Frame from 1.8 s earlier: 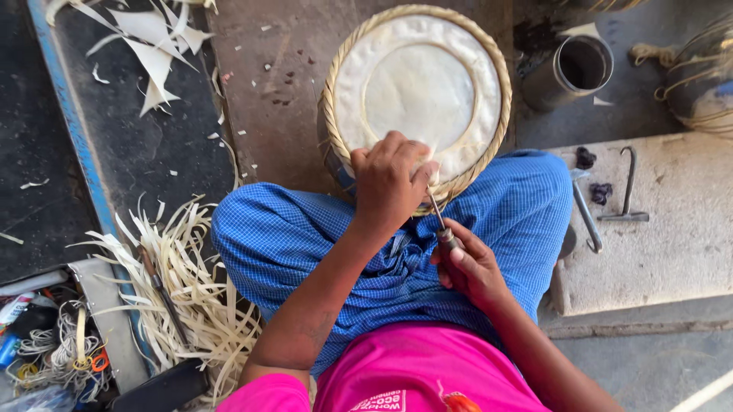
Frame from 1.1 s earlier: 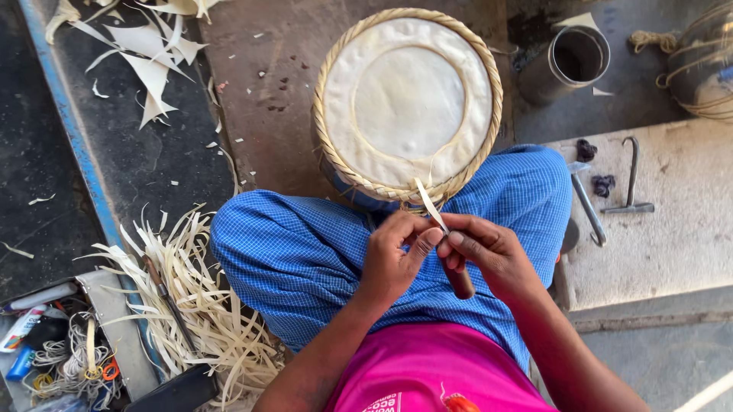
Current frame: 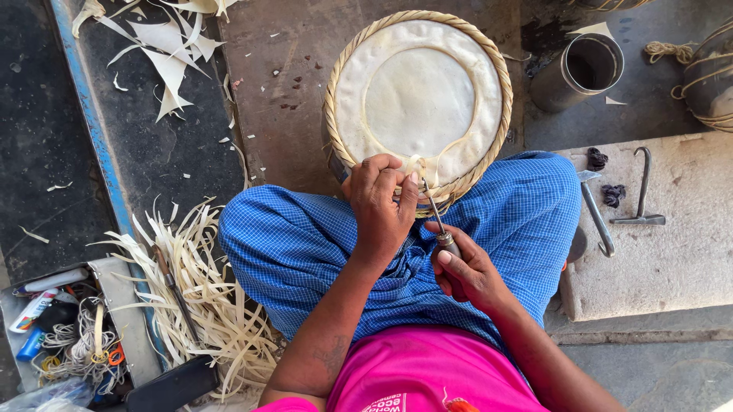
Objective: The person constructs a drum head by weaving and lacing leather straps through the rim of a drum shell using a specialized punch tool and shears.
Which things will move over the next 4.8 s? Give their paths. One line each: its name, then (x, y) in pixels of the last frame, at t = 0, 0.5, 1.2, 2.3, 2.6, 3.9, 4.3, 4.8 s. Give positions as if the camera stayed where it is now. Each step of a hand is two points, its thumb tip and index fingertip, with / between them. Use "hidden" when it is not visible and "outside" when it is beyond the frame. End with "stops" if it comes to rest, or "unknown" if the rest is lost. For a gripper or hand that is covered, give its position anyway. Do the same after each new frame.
tabla drum with braided rim: (417, 113) (419, 114) (419, 117) (420, 113) (427, 112) (435, 113) (433, 116) (428, 111)
wooden-handled awl: (446, 240) (447, 241) (450, 235) (456, 242) (474, 311) (491, 315) (491, 315) (528, 268)
thin leather lacing strap: (416, 168) (421, 168) (431, 175) (436, 177) (450, 209) (441, 192) (455, 215) (455, 215)
left hand: (416, 177)/(407, 184) (423, 181)/(411, 186) (426, 184)/(415, 188) (434, 195)/(430, 186) (435, 198)/(429, 190) (437, 210)/(425, 195) (434, 211)/(425, 186) (431, 203)/(429, 180)
right hand: (442, 252)/(429, 226) (441, 253)/(430, 226) (438, 235)/(445, 202) (451, 271)/(451, 246) (474, 324)/(475, 304) (449, 203)/(440, 214) (493, 285)/(495, 259) (545, 298)/(530, 256)

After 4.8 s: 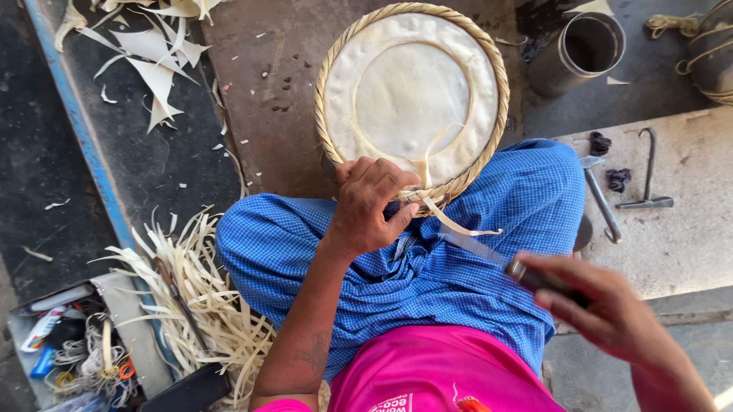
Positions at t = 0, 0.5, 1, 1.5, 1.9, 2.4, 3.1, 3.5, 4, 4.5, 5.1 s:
tabla drum with braided rim: (411, 110) (399, 99) (390, 101) (388, 96) (388, 100) (404, 100) (416, 106) (406, 113) (412, 100) (412, 100) (410, 109)
wooden-handled awl: (518, 270) (497, 230) (490, 225) (484, 211) (473, 243) (471, 241) (454, 233) (453, 248) (461, 251) (464, 254) (446, 236)
thin leather lacing strap: (447, 221) (447, 221) (447, 221) (447, 221) (447, 221) (447, 221) (444, 203) (448, 209) (432, 188) (434, 192) (424, 199)
left hand: (418, 206)/(415, 183) (424, 200)/(417, 188) (423, 198)/(414, 185) (424, 196)/(419, 179) (422, 196)/(417, 182) (426, 195)/(420, 185) (424, 199)/(419, 187) (435, 165)/(434, 160) (443, 209)/(435, 209) (441, 196)/(431, 201) (410, 178)/(398, 180)
right hand: (536, 299)/(521, 256) (511, 264)/(497, 217) (512, 256)/(495, 215) (503, 240)/(484, 200) (477, 271)/(481, 235) (467, 266)/(475, 236) (468, 242)/(449, 214) (500, 211)/(483, 196) (454, 213)/(445, 208) (459, 210)/(461, 178) (442, 247)/(430, 219)

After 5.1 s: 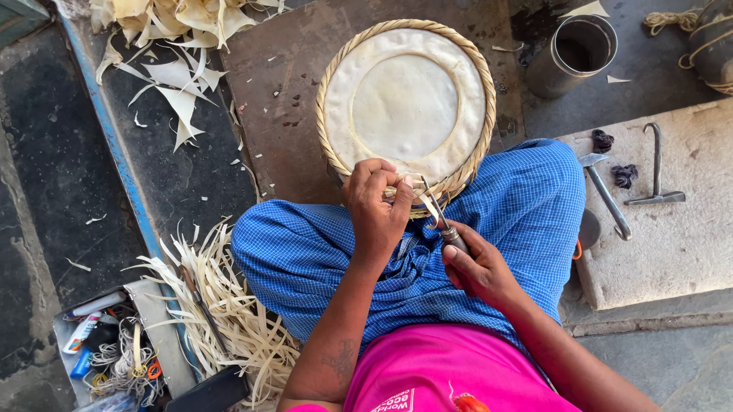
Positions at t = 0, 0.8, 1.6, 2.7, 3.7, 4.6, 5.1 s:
tabla drum with braided rim: (405, 117) (403, 118) (405, 114) (414, 111) (401, 133) (394, 130) (387, 137)
wooden-handled awl: (451, 237) (448, 234) (508, 262) (491, 297) (497, 258) (465, 168) (459, 165)
thin leather lacing strap: (425, 201) (423, 202) (444, 212) (437, 206) (396, 134) (367, 50) (367, 50)
left hand: (410, 182)/(400, 185) (412, 178)/(402, 181) (429, 195)/(423, 187) (427, 204)/(414, 183) (386, 127)/(369, 118) (420, 115)/(395, 110) (437, 135)/(391, 113)
right hand: (449, 249)/(437, 222) (443, 248)/(437, 219) (510, 302)/(504, 253) (465, 201)/(455, 219) (505, 279)/(495, 249) (475, 203)/(476, 159) (471, 191)/(469, 156)

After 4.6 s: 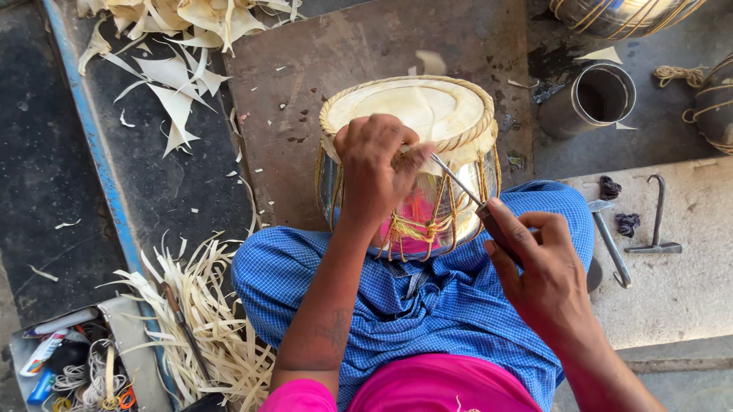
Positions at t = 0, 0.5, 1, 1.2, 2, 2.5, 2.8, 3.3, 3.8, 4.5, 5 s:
tabla drum with braided rim: (410, 162) (401, 168) (404, 171) (404, 169) (391, 161) (415, 171) (412, 165) (424, 160) stops
wooden-handled awl: (486, 214) (479, 209) (466, 213) (457, 200) (446, 228) (460, 272) (463, 275) (474, 263) stops
thin leather lacing strap: (421, 92) (421, 92) (421, 92) (421, 92) (448, 209) (460, 265) (469, 283) (472, 246) (475, 246) stops
left hand: (440, 152)/(413, 142) (455, 173)/(408, 145) (449, 166)/(410, 146) (447, 161)/(419, 152) (430, 192)/(422, 190) (447, 234)/(453, 231) (439, 212)/(438, 211) (449, 221)/(450, 205) (453, 208)/(440, 204) (454, 211)/(442, 213) (455, 215)/(442, 219)
right hand: (488, 245)/(493, 201) (484, 232)/(486, 197) (465, 234)/(477, 196) (456, 225)/(467, 180) (437, 249)/(455, 212) (466, 236)/(452, 243) (473, 263)/(455, 256) (458, 220)/(448, 195) (481, 219)/(473, 187) (461, 219)/(459, 200) (457, 215)/(457, 206)

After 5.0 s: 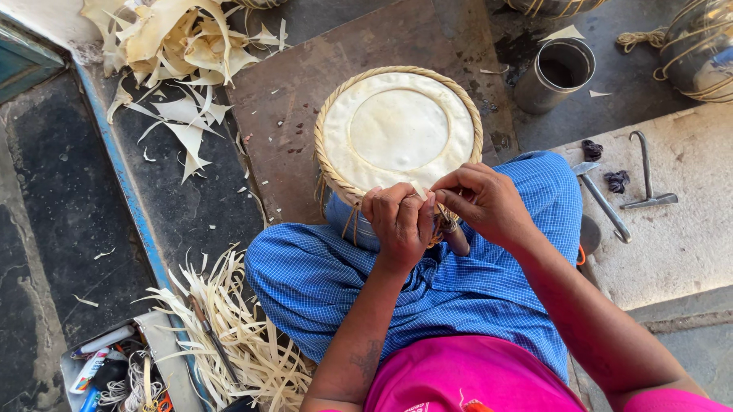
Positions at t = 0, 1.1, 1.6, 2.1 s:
wooden-handled awl: (454, 233) (455, 221) (480, 302) (480, 302)
thin leather lacing strap: (429, 195) (445, 175) (455, 195) (461, 201)
left hand: (434, 196)/(424, 202) (399, 113)/(393, 109) (422, 186)/(408, 177) (435, 207)/(432, 192)
right hand: (438, 197)/(438, 189) (446, 230)/(444, 202) (448, 212)/(451, 195) (465, 216)/(480, 213)

